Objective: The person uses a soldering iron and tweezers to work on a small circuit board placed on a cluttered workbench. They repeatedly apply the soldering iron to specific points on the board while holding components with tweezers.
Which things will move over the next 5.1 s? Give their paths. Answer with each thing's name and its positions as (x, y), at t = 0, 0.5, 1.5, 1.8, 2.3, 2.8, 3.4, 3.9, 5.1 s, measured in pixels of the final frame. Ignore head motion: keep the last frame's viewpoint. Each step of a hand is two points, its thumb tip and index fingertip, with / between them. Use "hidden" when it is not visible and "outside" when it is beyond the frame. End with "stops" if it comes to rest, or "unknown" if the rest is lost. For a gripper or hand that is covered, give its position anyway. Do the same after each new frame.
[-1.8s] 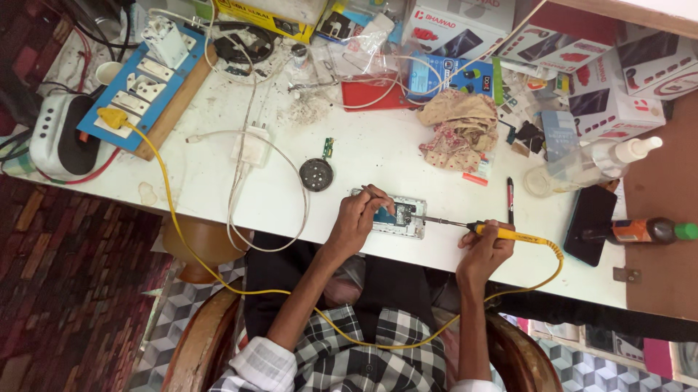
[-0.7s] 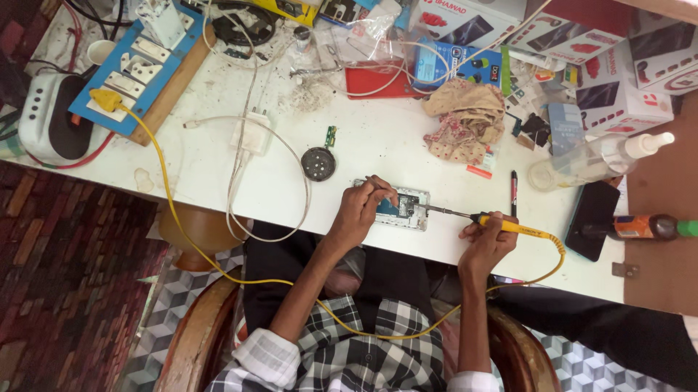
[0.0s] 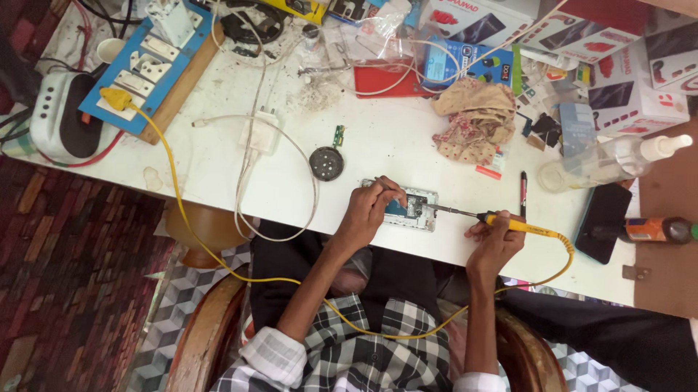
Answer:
metal tweezers: (386, 186) (384, 186) (381, 186) (381, 186) (382, 186) (385, 189) (383, 190) (385, 188) (402, 182)
left hand: (391, 189)/(396, 198) (390, 188)/(396, 197) (388, 188)/(393, 195) (388, 188)/(393, 196) (388, 189)/(394, 197) (393, 192)/(395, 202) (392, 193)/(390, 202) (391, 187)/(402, 197) (405, 185)/(415, 178)

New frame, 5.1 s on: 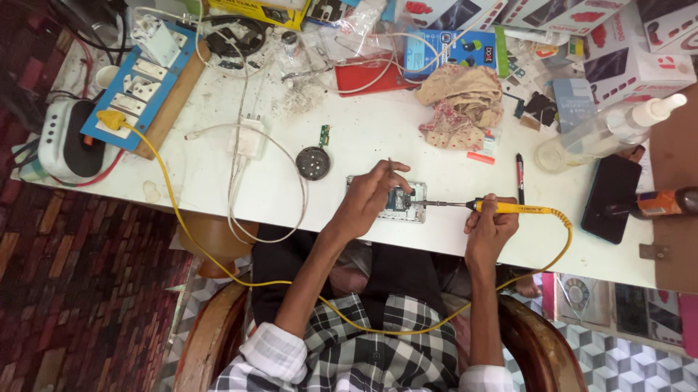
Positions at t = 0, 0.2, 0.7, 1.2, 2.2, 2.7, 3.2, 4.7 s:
metal tweezers: (389, 174) (387, 170) (385, 174) (386, 182) (386, 187) stops
left hand: (391, 177)/(403, 169) (389, 173)/(400, 172) (388, 180)/(396, 181) (390, 183)/(396, 187) (391, 192)/(398, 192) (387, 192)/(394, 194) (389, 193)/(395, 195) (384, 190)/(388, 193)

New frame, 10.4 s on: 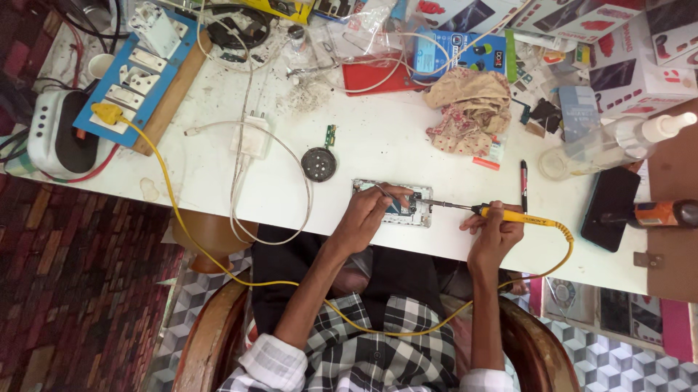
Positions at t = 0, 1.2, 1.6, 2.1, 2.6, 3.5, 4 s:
left hand: (390, 194)/(409, 191) (389, 193)/(410, 187) (404, 200)/(409, 210) (403, 198)/(403, 207) (403, 202)/(413, 204) (403, 203)/(411, 204) (403, 205)/(418, 199)

